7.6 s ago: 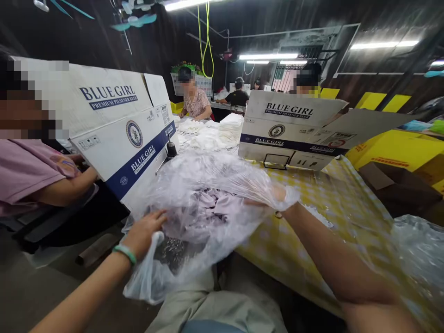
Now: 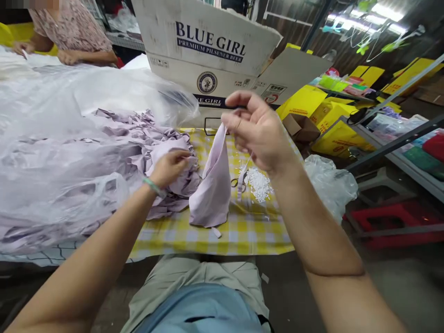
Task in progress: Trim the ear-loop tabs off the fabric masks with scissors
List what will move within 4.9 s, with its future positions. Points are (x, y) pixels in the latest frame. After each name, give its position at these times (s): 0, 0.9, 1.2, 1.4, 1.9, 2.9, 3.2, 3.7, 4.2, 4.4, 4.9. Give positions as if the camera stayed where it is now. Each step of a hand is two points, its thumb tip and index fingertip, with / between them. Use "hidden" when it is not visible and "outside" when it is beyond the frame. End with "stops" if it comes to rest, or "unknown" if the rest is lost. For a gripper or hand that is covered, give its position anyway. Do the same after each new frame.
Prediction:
metal scissors: (238, 181) (238, 181) (238, 181) (238, 181) (239, 183) (240, 185) (240, 186) (240, 175) (240, 186) (238, 189) (243, 191)
lilac fabric mask: (212, 185) (200, 207) (199, 200) (195, 203) (188, 184) (196, 223) (204, 228) (215, 219) (217, 215) (219, 217) (221, 218)
right hand: (218, 124)/(227, 111) (198, 198)/(196, 195) (209, 191)/(212, 194) (198, 216)/(198, 208) (203, 178)/(199, 180) (245, 193)/(247, 192) (245, 193)/(247, 194) (238, 189)/(239, 188) (240, 191)/(240, 196) (241, 198)/(239, 200) (250, 204)/(238, 201)

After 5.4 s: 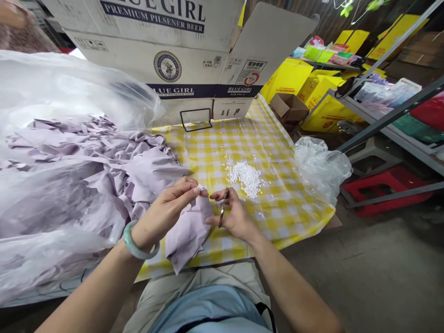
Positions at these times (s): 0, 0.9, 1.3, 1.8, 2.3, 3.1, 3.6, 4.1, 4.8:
metal scissors: (223, 203) (229, 213) (231, 217) (231, 217) (231, 216) (242, 214) (235, 217) (226, 220) (241, 211)
lilac fabric mask: (189, 231) (196, 233) (187, 216) (190, 215) (191, 215) (197, 217) (189, 216) (180, 216) (199, 218)
left hand: (201, 188)/(206, 196) (204, 197)/(210, 208) (219, 203)/(222, 215) (221, 204)/(225, 216) (224, 206)/(228, 217) (237, 203)/(239, 215) unknown

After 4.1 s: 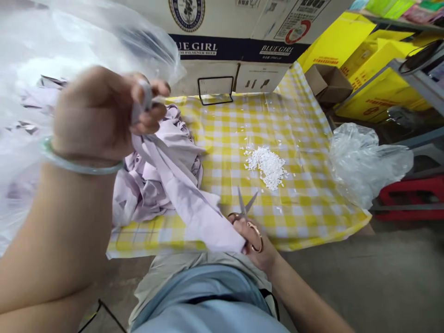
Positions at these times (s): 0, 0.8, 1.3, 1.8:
metal scissors: (244, 215) (264, 209) (218, 180) hidden
lilac fabric mask: (194, 205) (215, 211) (202, 205) (198, 220)
left hand: (123, 95)/(166, 120) (219, 216)/(223, 220) (190, 212)/(199, 219) (196, 206)/(208, 218)
right hand: (236, 223)/(230, 228) (237, 217)/(242, 213) (211, 191)/(209, 184) unknown

